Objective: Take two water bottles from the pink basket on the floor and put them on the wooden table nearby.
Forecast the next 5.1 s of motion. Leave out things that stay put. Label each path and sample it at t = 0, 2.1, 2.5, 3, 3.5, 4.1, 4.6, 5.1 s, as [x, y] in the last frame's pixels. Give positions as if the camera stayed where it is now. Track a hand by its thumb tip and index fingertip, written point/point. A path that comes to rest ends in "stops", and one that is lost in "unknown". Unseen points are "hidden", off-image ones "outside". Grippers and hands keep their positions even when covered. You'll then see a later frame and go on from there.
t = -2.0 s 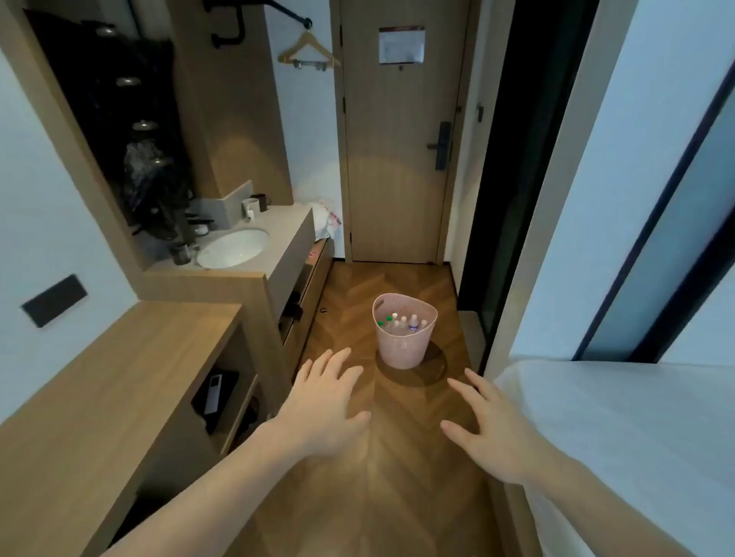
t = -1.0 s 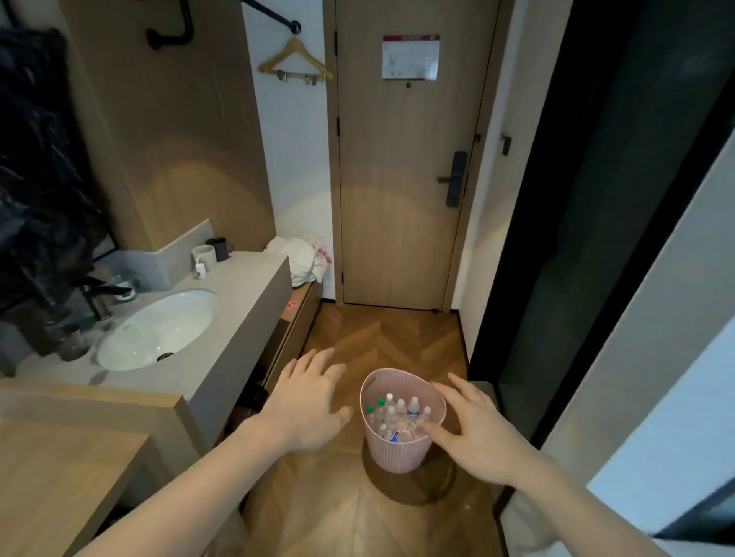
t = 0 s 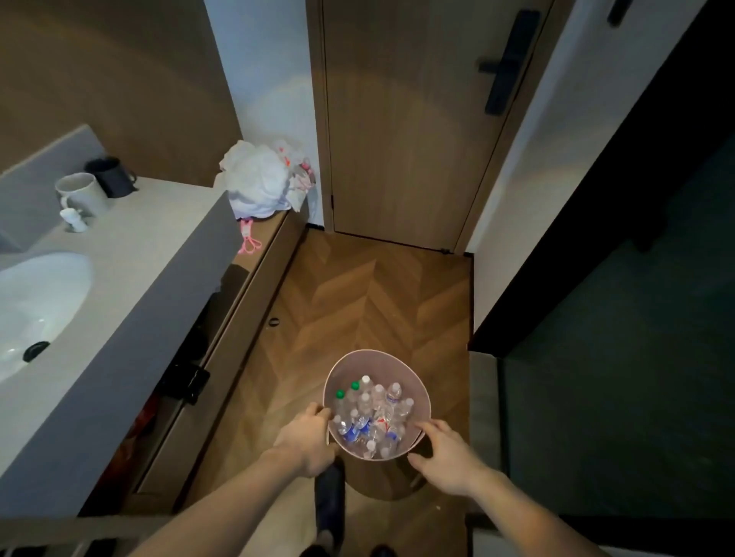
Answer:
green-capped water bottle with pale green label: [341, 404] [340, 379] [302, 370] [168, 536] hidden hidden hidden hidden
white-capped clear ribbed water bottle: hidden [371, 380] [373, 344] [234, 438] hidden hidden hidden hidden
left hand: [341, 445]/[335, 418] [340, 382]/[340, 377] [310, 371]/[308, 363] [152, 525]/[135, 514] unknown
right hand: [405, 448]/[413, 416] [374, 383]/[376, 375] [372, 355]/[371, 351] [227, 435]/[219, 435] unknown

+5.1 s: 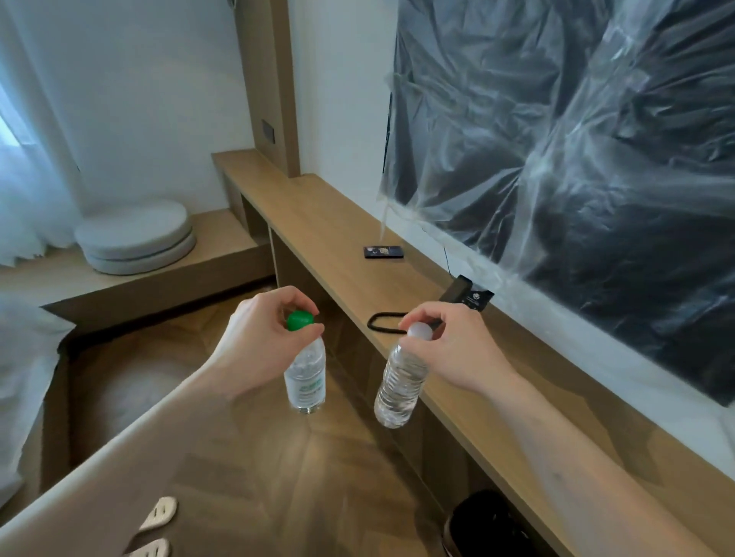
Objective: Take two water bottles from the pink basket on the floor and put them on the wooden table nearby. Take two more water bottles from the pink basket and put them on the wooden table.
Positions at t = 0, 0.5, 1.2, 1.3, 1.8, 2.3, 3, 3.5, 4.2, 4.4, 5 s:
green-capped water bottle with pale green label: [304, 366] [262, 251] [215, 165] [211, 160] [238, 152] [265, 144] [283, 136] [279, 129] [264, 124] [264, 124] hidden
white-capped clear ribbed water bottle: [402, 380] [326, 247] [258, 169] [251, 164] [274, 155] [290, 143] [297, 142] [295, 137] [281, 131] hidden hidden
left hand: [322, 325]/[317, 318] [276, 229]/[272, 224] [229, 164]/[227, 159] [227, 161]/[225, 155] [249, 154]/[248, 150] [275, 148]/[274, 144] [295, 151]/[294, 147] [288, 146]/[295, 142] [299, 174]/[317, 171] [296, 192]/[319, 188] [350, 255]/[382, 257]
right hand: [403, 340]/[401, 333] [329, 235]/[330, 228] [274, 175]/[272, 171] [269, 171]/[270, 168] [288, 166]/[287, 163] [303, 158]/[300, 155] [311, 163]/[309, 157] [305, 155]/[315, 153] [293, 191]/[316, 185] [285, 214]/[310, 212] [309, 280]/[339, 286]

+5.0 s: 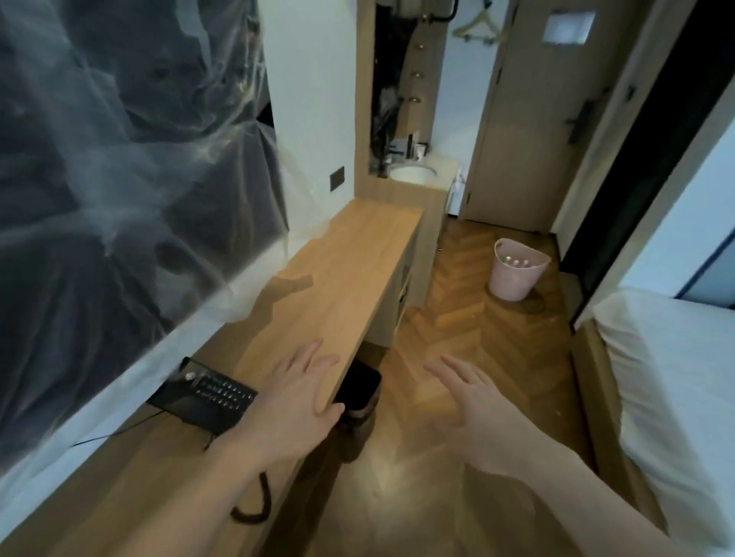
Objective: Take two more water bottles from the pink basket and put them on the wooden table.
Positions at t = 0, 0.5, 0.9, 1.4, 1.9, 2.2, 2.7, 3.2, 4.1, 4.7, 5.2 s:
green-capped water bottle with black-marked label: hidden [502, 263] [502, 263] [502, 263] [502, 263] [502, 263] [502, 263] [502, 263] [502, 263] [502, 263] [507, 242]
white-capped clear ribbed water bottle: hidden hidden hidden hidden [514, 268] [514, 268] [514, 268] [514, 268] [514, 268] [514, 268] [521, 245]
left hand: [346, 398]/[342, 348] [464, 293]/[455, 259] [514, 256]/[501, 229] [512, 215]/[503, 196] [533, 198]/[528, 185] [546, 193]/[540, 182] [546, 184]/[539, 177] [542, 185]/[536, 183] [534, 202]/[528, 205] [511, 248]/[508, 246] unknown
right hand: [427, 410]/[423, 354] [533, 324]/[544, 293] [570, 270]/[576, 250] [554, 222]/[559, 210] [565, 205]/[571, 196] [576, 203]/[580, 196] [574, 187]/[575, 181] [569, 184]/[571, 182] [552, 205]/[548, 206] [520, 274]/[522, 270] unknown

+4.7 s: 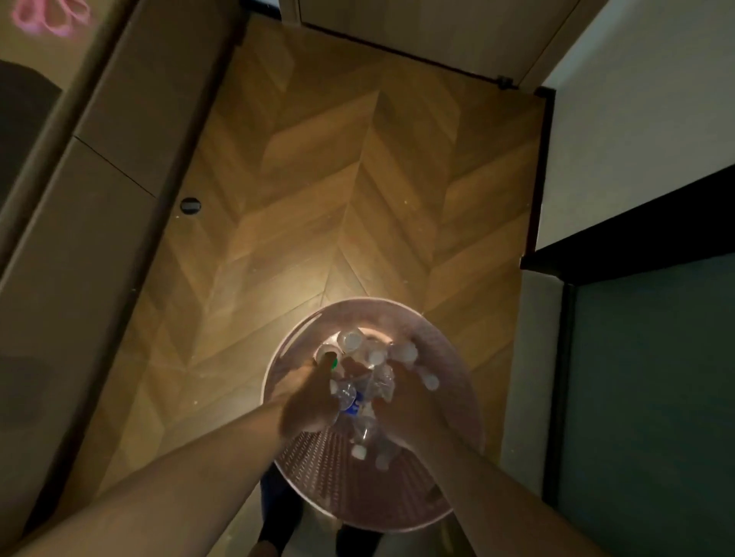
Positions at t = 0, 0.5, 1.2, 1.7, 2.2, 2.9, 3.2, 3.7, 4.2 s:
green-capped water bottle with black-marked label: [330, 359] [311, 380] [218, 483] hidden hidden hidden hidden hidden hidden
white-capped clear ribbed water bottle: [377, 362] [382, 380] [412, 475] hidden hidden hidden hidden hidden hidden

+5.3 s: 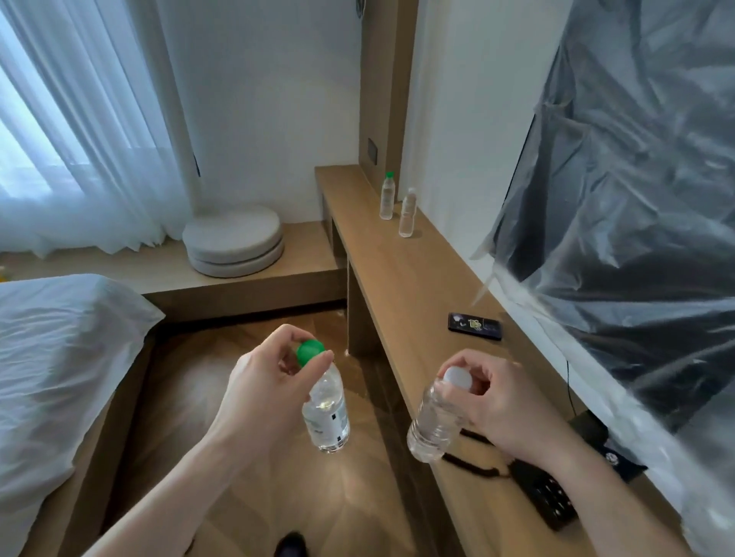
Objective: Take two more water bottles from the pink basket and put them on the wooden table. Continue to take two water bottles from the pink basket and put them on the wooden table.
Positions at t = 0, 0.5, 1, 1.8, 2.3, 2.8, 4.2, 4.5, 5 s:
green-capped water bottle with black-marked label: [324, 401] [291, 261] [310, 224] [360, 204] [377, 201] [372, 184] hidden hidden hidden
white-capped clear ribbed water bottle: [438, 417] [365, 284] [362, 238] [393, 211] [396, 212] [394, 200] hidden hidden hidden
left hand: [329, 354]/[317, 348] [296, 234]/[288, 231] [318, 202]/[313, 201] [371, 192]/[364, 191] [387, 197]/[383, 194] [385, 180]/[389, 179] [290, 556]/outside outside unknown
right hand: [436, 385]/[444, 386] [371, 266]/[376, 269] [368, 225]/[370, 229] [397, 207]/[399, 210] [402, 213]/[402, 215] [399, 201]/[415, 201] outside outside unknown

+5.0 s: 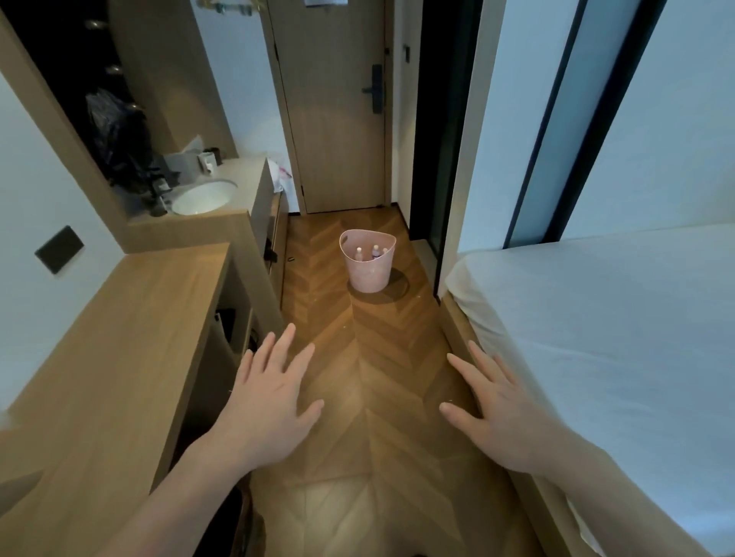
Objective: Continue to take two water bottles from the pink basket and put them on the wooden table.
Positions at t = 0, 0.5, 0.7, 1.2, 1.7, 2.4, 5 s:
white-capped water bottle with red label: hidden hidden hidden hidden hidden [366, 169] [371, 248]
left hand: [330, 387]/[312, 331] [342, 303]/[318, 265] [340, 277]/[319, 246] [339, 220]/[330, 198] [364, 191]/[355, 175] [350, 176]/[339, 166] [355, 247]/[359, 243]
right hand: [438, 399]/[448, 348] [416, 293]/[418, 264] [405, 267]/[407, 243] [390, 215]/[400, 201] [401, 187]/[407, 178] [381, 172]/[385, 164] [372, 252]/[370, 250]

